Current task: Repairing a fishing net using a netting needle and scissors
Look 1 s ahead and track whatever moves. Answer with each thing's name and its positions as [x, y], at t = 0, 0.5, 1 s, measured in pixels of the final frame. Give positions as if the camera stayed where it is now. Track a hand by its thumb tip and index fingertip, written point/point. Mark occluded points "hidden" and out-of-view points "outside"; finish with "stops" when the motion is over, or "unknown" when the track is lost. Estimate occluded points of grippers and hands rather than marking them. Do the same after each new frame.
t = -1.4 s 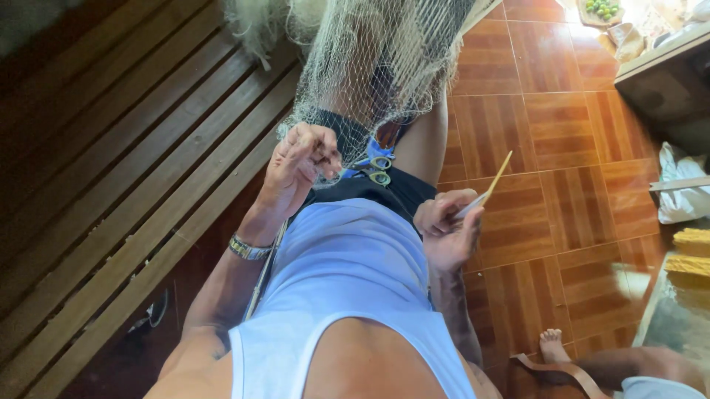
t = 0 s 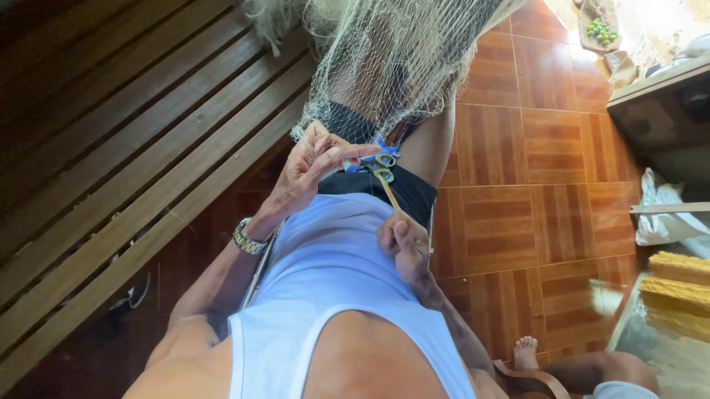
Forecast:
wooden netting needle: [393, 201] [342, 239] [356, 227]
left hand: [338, 149]/[332, 158] [351, 158]/[322, 154] [364, 156]/[327, 147]
right hand: [403, 222]/[383, 242] [355, 250]/[357, 241] [413, 239]/[392, 223]

